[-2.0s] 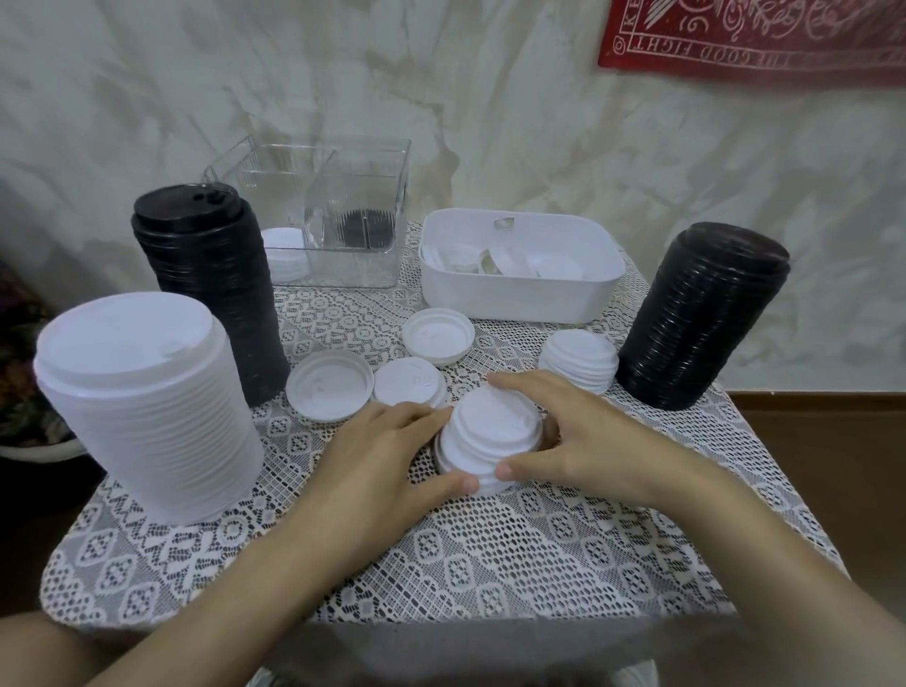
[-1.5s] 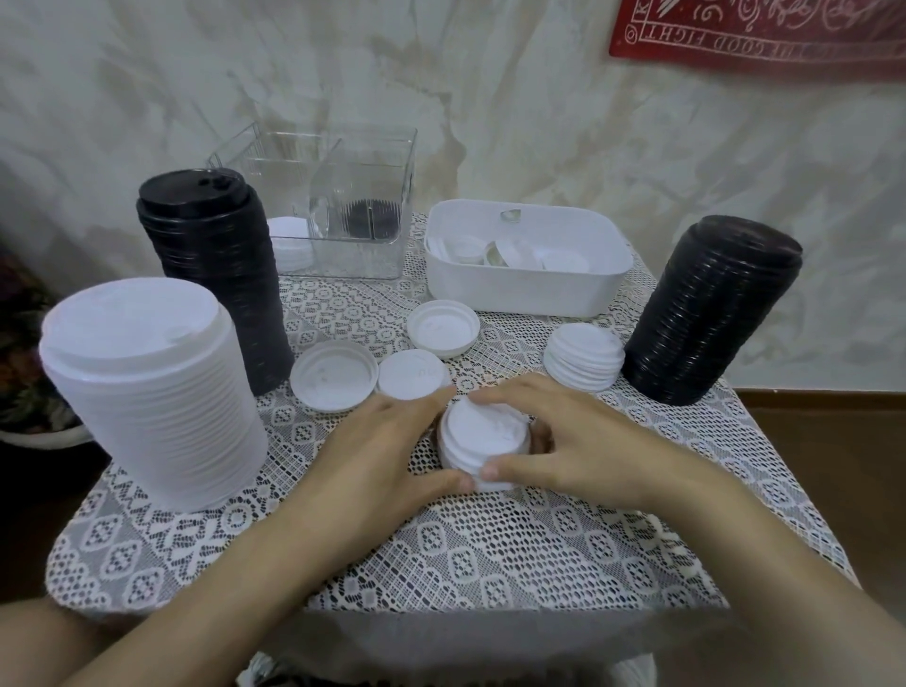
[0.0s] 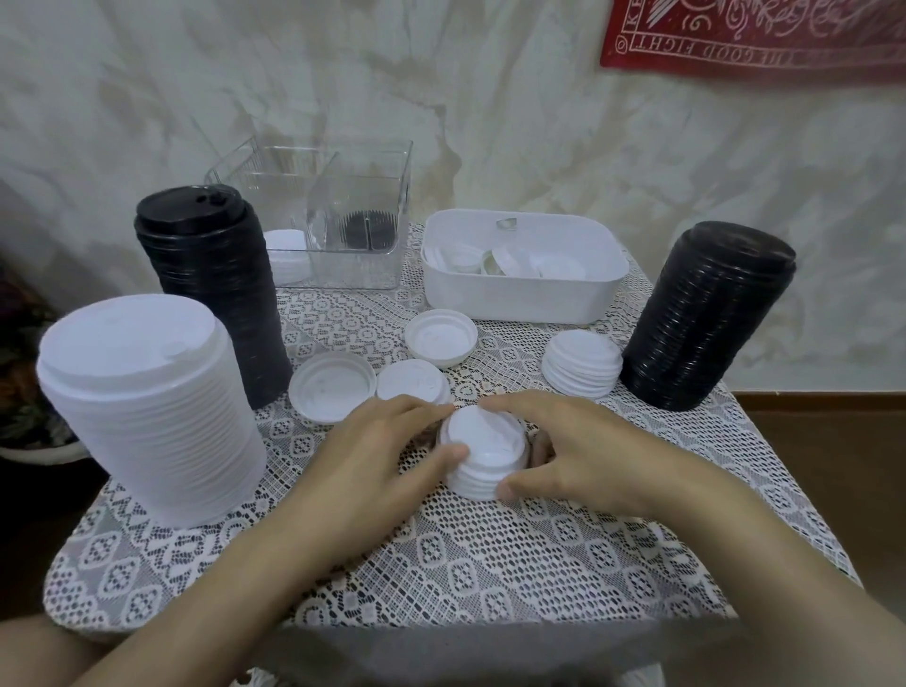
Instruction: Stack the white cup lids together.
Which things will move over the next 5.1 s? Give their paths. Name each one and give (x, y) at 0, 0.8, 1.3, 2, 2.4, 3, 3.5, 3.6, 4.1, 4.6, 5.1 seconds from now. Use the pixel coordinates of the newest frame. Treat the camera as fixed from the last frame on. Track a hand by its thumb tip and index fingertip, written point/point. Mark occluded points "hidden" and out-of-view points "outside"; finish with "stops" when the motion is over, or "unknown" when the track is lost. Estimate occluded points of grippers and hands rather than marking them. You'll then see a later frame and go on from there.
white cup lid: (412, 384) (437, 389) (433, 387) (490, 425) (485, 435) (483, 437) (481, 438) (481, 437) hidden hidden hidden
short stack of white lids: (582, 363) (582, 363) (582, 363) (582, 363) (582, 363) (582, 363) (582, 363) (582, 363) (577, 361) (521, 358) (508, 366)
left hand: (470, 444)/(457, 395) (423, 410)/(428, 392) (447, 406)/(410, 319) (502, 471)/(479, 378) (493, 482)/(474, 383) (492, 482)/(468, 378) (497, 482)/(466, 381) (504, 490)/(472, 382) stops
right hand: (496, 490)/(473, 388) (491, 440)/(475, 396) (493, 472)/(477, 409) (520, 445)/(495, 373) (501, 465)/(480, 399) (506, 465)/(482, 398) (496, 467)/(479, 395) (497, 465)/(480, 393) (564, 387)/(566, 329) (522, 388)/(513, 338) (494, 394)/(521, 320)

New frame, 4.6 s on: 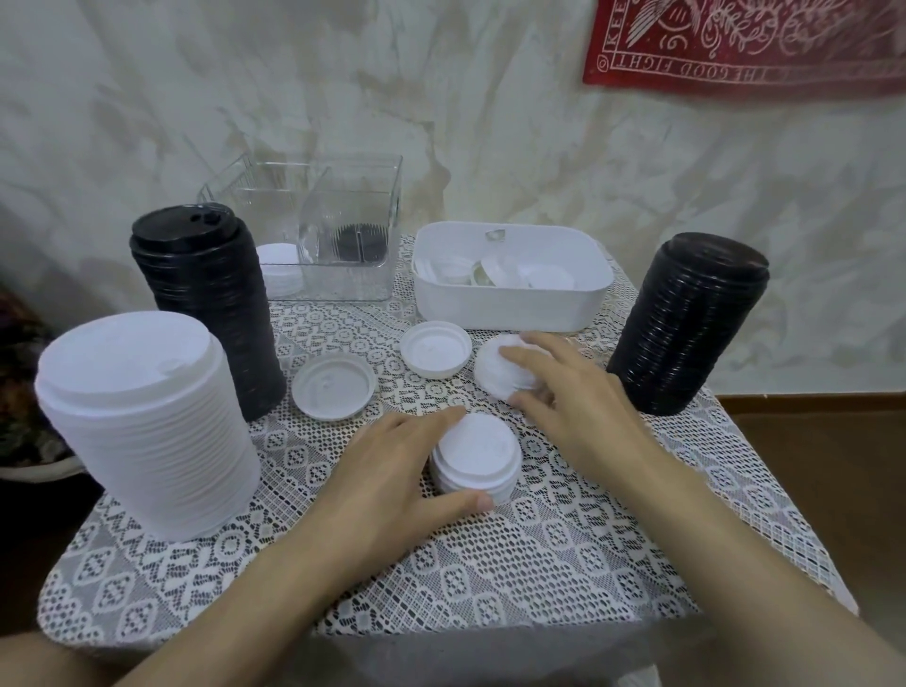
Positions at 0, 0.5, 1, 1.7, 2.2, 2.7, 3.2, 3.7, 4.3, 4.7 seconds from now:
short stack of white lids: (510, 367) (498, 375) (478, 371) (476, 363) (481, 368) (477, 372) (483, 375) (520, 350) (531, 379) (531, 382)
white cup lid: hidden hidden hidden hidden hidden hidden hidden (458, 374) (462, 412) (486, 422)
left hand: (496, 495)/(464, 391) (496, 501)/(467, 388) (460, 410)/(455, 380) (435, 381)/(443, 384) (438, 389)/(447, 384) (443, 386)/(451, 389) (452, 397)/(466, 401) (426, 388)/(437, 389) (461, 420)/(447, 367) (488, 455)/(467, 380)
right hand: (512, 396)/(503, 347) (485, 403)/(510, 329) (482, 412)/(484, 329) (454, 410)/(479, 304) (458, 415)/(478, 307) (456, 419)/(471, 325) (456, 421)/(477, 306) (487, 379)/(524, 296) (502, 408)/(531, 325) (498, 408)/(529, 328)

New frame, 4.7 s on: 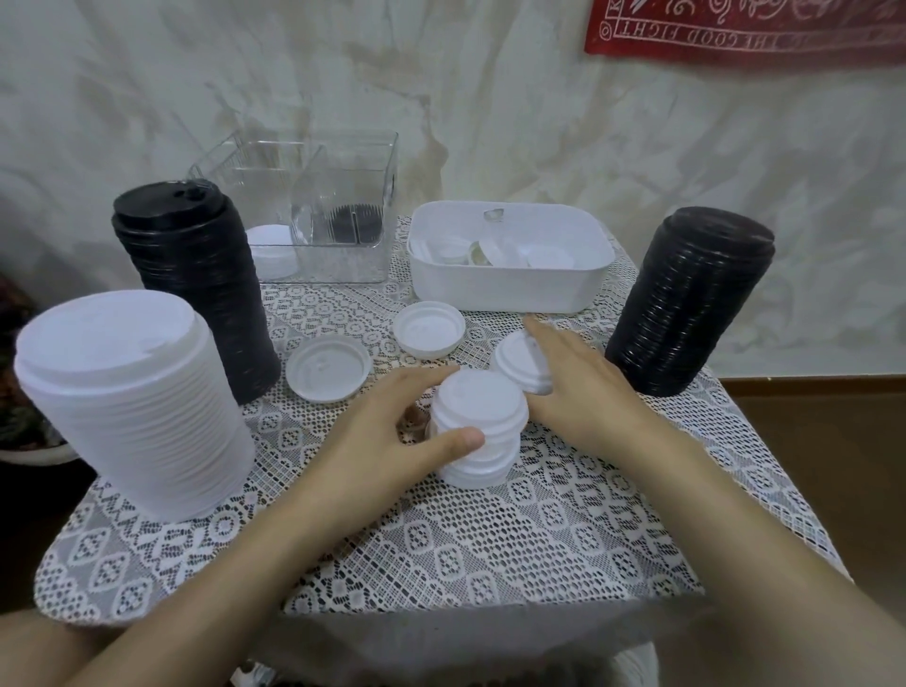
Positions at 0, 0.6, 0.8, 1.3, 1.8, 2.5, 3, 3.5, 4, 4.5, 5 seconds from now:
short stack of white lids: (527, 363) (527, 362) (528, 361) (528, 355) (512, 364) (486, 402) (484, 406) (506, 367) (505, 368) (507, 368) (495, 380)
white cup lid: (480, 402) (473, 422) (473, 420) (472, 425) hidden hidden hidden hidden hidden hidden hidden
left hand: (481, 435)/(461, 360) (492, 467)/(460, 353) (492, 458)/(464, 362) (486, 472)/(463, 373) (486, 470)/(464, 373) (489, 462)/(468, 396) (479, 469)/(461, 367) (485, 459)/(452, 362) (470, 456)/(451, 371) (483, 457)/(459, 363) (480, 468)/(463, 377)
right hand: (494, 390)/(526, 308) (499, 391)/(528, 309) (498, 388)/(529, 305) (491, 383)/(524, 304) (484, 400)/(491, 319) (461, 459)/(458, 339) (479, 450)/(464, 339) (487, 400)/(499, 317) (485, 400)/(494, 326) (490, 401)/(498, 326) (487, 429)/(482, 334)

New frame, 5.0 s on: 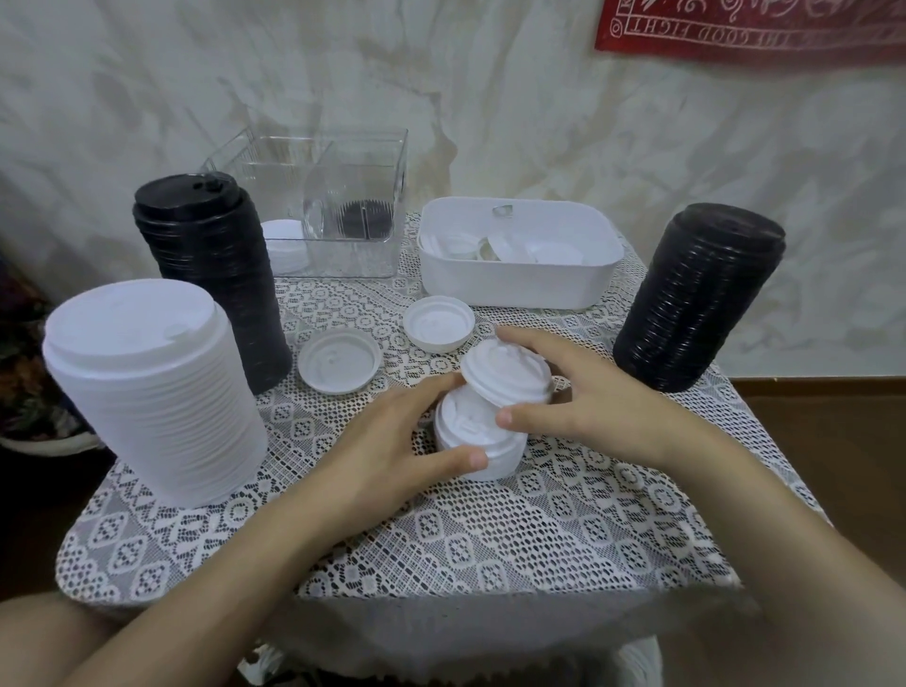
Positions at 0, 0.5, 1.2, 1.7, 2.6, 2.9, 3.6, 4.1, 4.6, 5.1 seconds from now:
short stack of white lids: (505, 373) (495, 399) (493, 374) (487, 346) (494, 343) (498, 348) (513, 353) (506, 398) (532, 375) (509, 395)
white cup lid: hidden hidden hidden hidden hidden hidden (466, 356) (468, 408) (479, 405) (471, 414)
left hand: (491, 458)/(473, 369) (489, 458)/(468, 365) (448, 384)/(457, 373) (447, 362)/(463, 350) (450, 362)/(463, 366) (450, 363)/(462, 374) (431, 354)/(447, 368) (459, 399)/(456, 372) (469, 416)/(473, 362) (498, 444)/(469, 359)
right hand: (497, 421)/(492, 328) (492, 454)/(475, 348) (486, 426)/(487, 323) (464, 398)/(487, 285) (464, 385)/(502, 292) (462, 392)/(484, 290) (470, 404)/(484, 293) (474, 452)/(467, 338) (489, 421)/(502, 320) (472, 443)/(475, 336)

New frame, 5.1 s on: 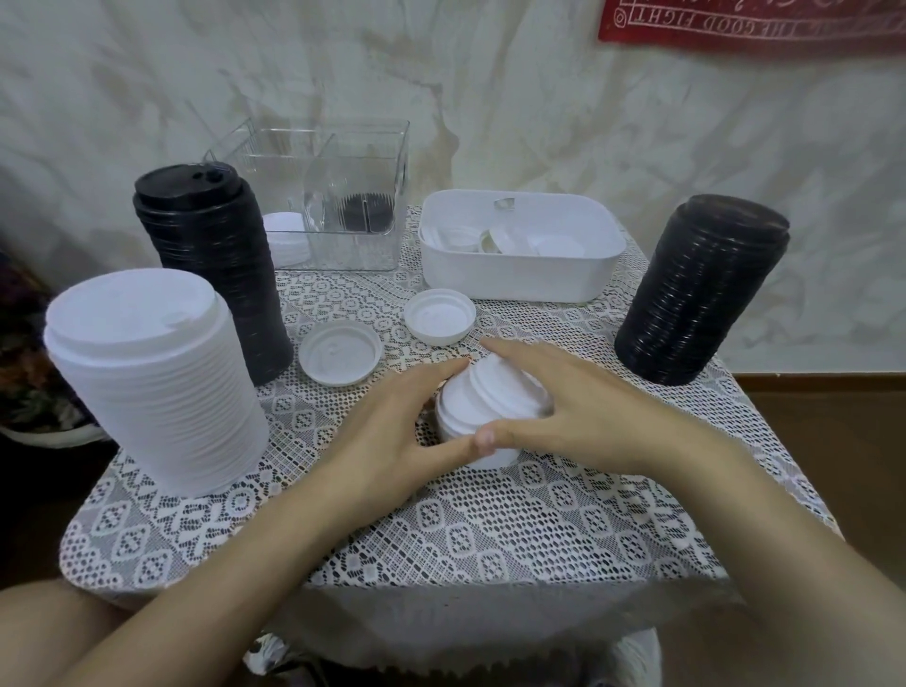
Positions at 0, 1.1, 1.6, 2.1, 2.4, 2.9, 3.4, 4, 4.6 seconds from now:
short stack of white lids: (510, 387) (530, 376) (514, 386) (502, 390) (489, 393) hidden hidden hidden hidden
white cup lid: (471, 405) (490, 403) hidden hidden hidden hidden hidden hidden hidden
off-white cup lid: (340, 353) (340, 353) (340, 353) (340, 353) (340, 353) (340, 353) (340, 353) (364, 347) (465, 308)
left hand: (499, 435)/(470, 351) (511, 433)/(492, 355) (511, 447)/(475, 355) (509, 469)/(463, 355) (504, 460)/(471, 361) (493, 452)/(471, 345) (449, 419)/(460, 345) (378, 351)/(391, 334) (425, 322)/(425, 303)
right hand: (473, 433)/(476, 328) (508, 357)/(496, 330) (500, 424)/(493, 349) (502, 441)/(482, 333) (489, 441)/(475, 343) (484, 449)/(474, 344) (481, 451)/(472, 342) (486, 426)/(476, 331) (462, 363)/(483, 255)

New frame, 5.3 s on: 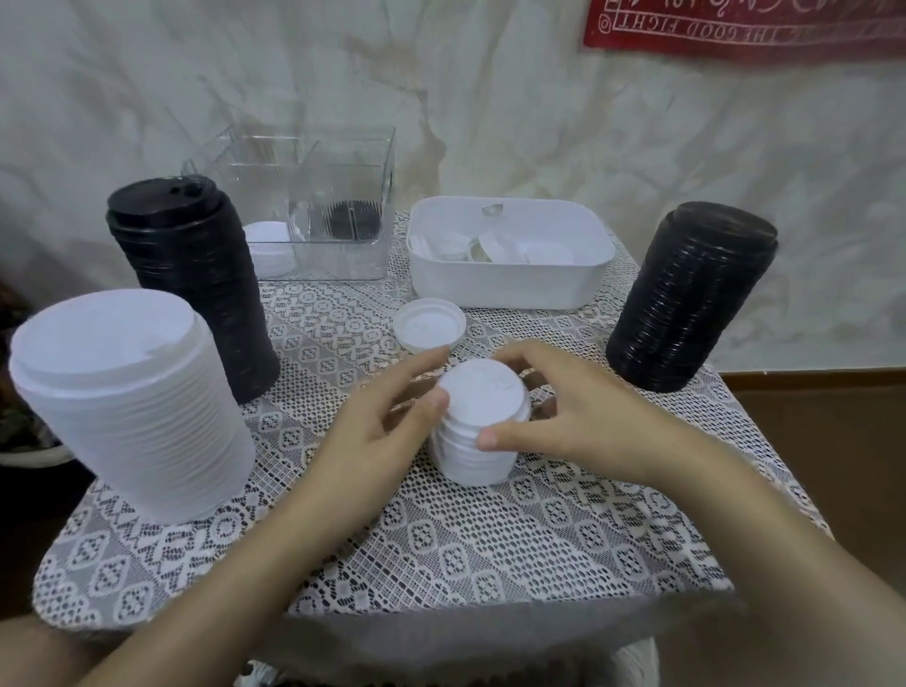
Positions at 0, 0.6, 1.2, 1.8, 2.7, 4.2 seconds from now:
stack of small white lids: (476, 435) (476, 435) (478, 437) (480, 436) (458, 388) (456, 388)
off-white cup lid: (481, 395) (481, 399) (480, 407) (480, 408) (459, 361) (456, 361)
left hand: (452, 391)/(455, 349) (486, 464)/(465, 352) (482, 452)/(457, 356) (478, 447)/(463, 355) (471, 441)/(437, 321) (473, 417)/(444, 330)
right hand: (476, 443)/(477, 365) (485, 450)/(472, 353) (484, 457)/(469, 364) (499, 448)/(476, 370) (467, 383)/(463, 333) (487, 331)/(463, 315)

